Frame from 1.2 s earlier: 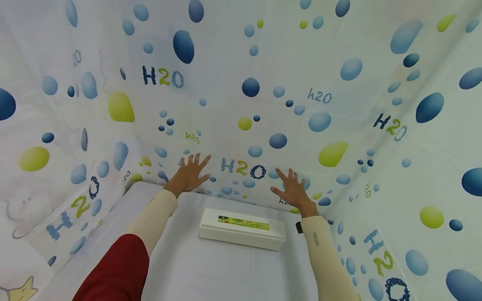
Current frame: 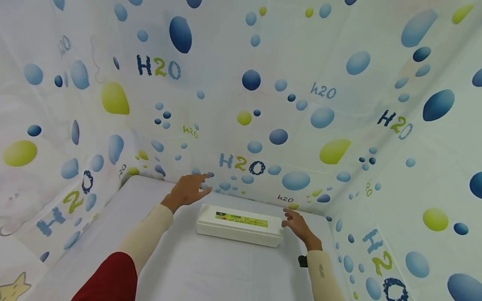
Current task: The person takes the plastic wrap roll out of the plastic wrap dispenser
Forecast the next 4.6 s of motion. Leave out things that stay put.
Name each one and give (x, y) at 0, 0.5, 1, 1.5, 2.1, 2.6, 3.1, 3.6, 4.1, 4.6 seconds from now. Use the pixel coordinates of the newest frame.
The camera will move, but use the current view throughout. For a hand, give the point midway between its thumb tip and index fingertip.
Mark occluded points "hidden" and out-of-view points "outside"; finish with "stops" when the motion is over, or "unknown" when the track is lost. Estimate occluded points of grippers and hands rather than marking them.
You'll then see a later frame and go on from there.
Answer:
white dispenser lid with yellow-green label: (241, 219) (241, 219) (241, 219) (241, 219) (241, 220) (241, 220) (241, 219) (241, 217) (240, 215) (232, 212)
left hand: (204, 183) (206, 188) (211, 196) (217, 210) (219, 218) (217, 219) (217, 218) (218, 216) (217, 214) (210, 213)
right hand: (277, 217) (271, 234) stops

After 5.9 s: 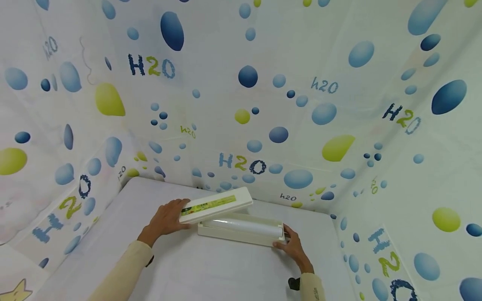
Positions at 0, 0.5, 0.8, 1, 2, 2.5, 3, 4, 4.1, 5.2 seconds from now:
white dispenser lid with yellow-green label: (206, 207) (194, 209) (186, 210) (178, 212) (148, 232) (142, 239) stops
left hand: (186, 213) (174, 216) (166, 218) (160, 221) (130, 243) (122, 255) (121, 255) (120, 258) (120, 258) (147, 228)

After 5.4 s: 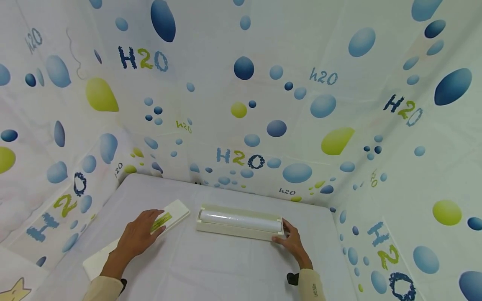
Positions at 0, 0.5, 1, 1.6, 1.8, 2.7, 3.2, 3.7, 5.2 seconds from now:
plastic wrap roll: (242, 221) (242, 221) (242, 221) (242, 221) (241, 220) (241, 220) (241, 219) (241, 219) (239, 198)
left hand: (158, 220) (187, 212) (202, 210) (205, 214) (205, 215) (206, 215) (206, 213) (205, 212) (210, 190)

